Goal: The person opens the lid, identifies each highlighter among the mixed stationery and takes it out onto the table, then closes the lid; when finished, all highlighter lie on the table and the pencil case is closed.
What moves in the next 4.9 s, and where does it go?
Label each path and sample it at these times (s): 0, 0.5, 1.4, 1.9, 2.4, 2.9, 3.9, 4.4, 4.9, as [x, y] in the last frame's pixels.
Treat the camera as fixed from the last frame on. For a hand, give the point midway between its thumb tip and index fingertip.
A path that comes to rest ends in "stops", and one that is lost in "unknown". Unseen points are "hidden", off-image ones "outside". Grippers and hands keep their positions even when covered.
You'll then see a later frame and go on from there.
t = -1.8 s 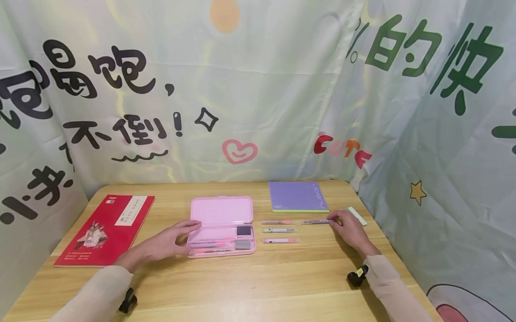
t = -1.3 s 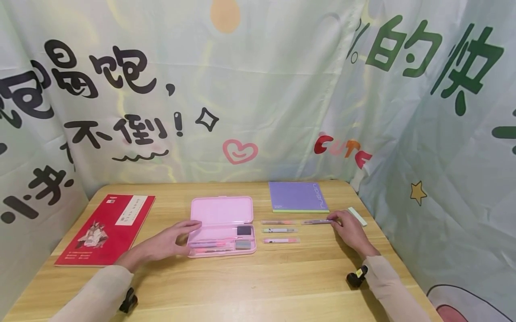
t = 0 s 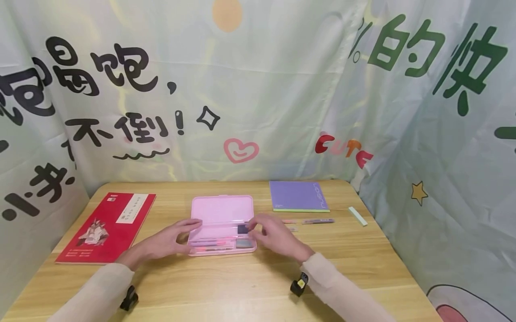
pink and orange highlighter: [214, 249] [214, 249] [215, 245] [249, 226] [295, 221] [318, 227] [321, 230] stops
right hand: [252, 232] [230, 253] [233, 245] [264, 227] [310, 223] [332, 228] [336, 231] [336, 230] [331, 225]

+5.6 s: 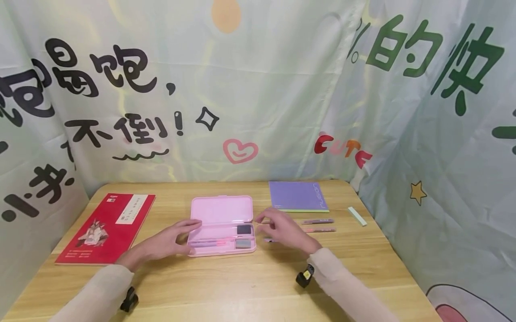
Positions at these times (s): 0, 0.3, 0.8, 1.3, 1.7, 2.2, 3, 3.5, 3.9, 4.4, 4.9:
lilac highlighter with pink cap: [210, 243] [210, 243] [210, 243] [210, 243] [211, 244] [214, 242] [273, 224] [316, 223] [322, 234] stops
right hand: [261, 227] [236, 239] [228, 246] [227, 248] [228, 246] [232, 239] [290, 224] [332, 224] [340, 235] [339, 240] [340, 240]

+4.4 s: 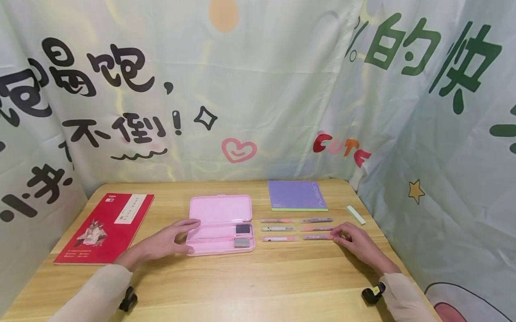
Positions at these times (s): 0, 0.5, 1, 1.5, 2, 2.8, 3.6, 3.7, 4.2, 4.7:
pink pencil case: [221, 225] [221, 226] [220, 226] [220, 226] [220, 225] [220, 226] [217, 228] [216, 230] [215, 241] [215, 240]
right hand: [338, 239] [338, 239] [338, 238] [338, 233] [302, 218] [246, 206] [247, 204] [245, 207] [243, 233] [239, 241]

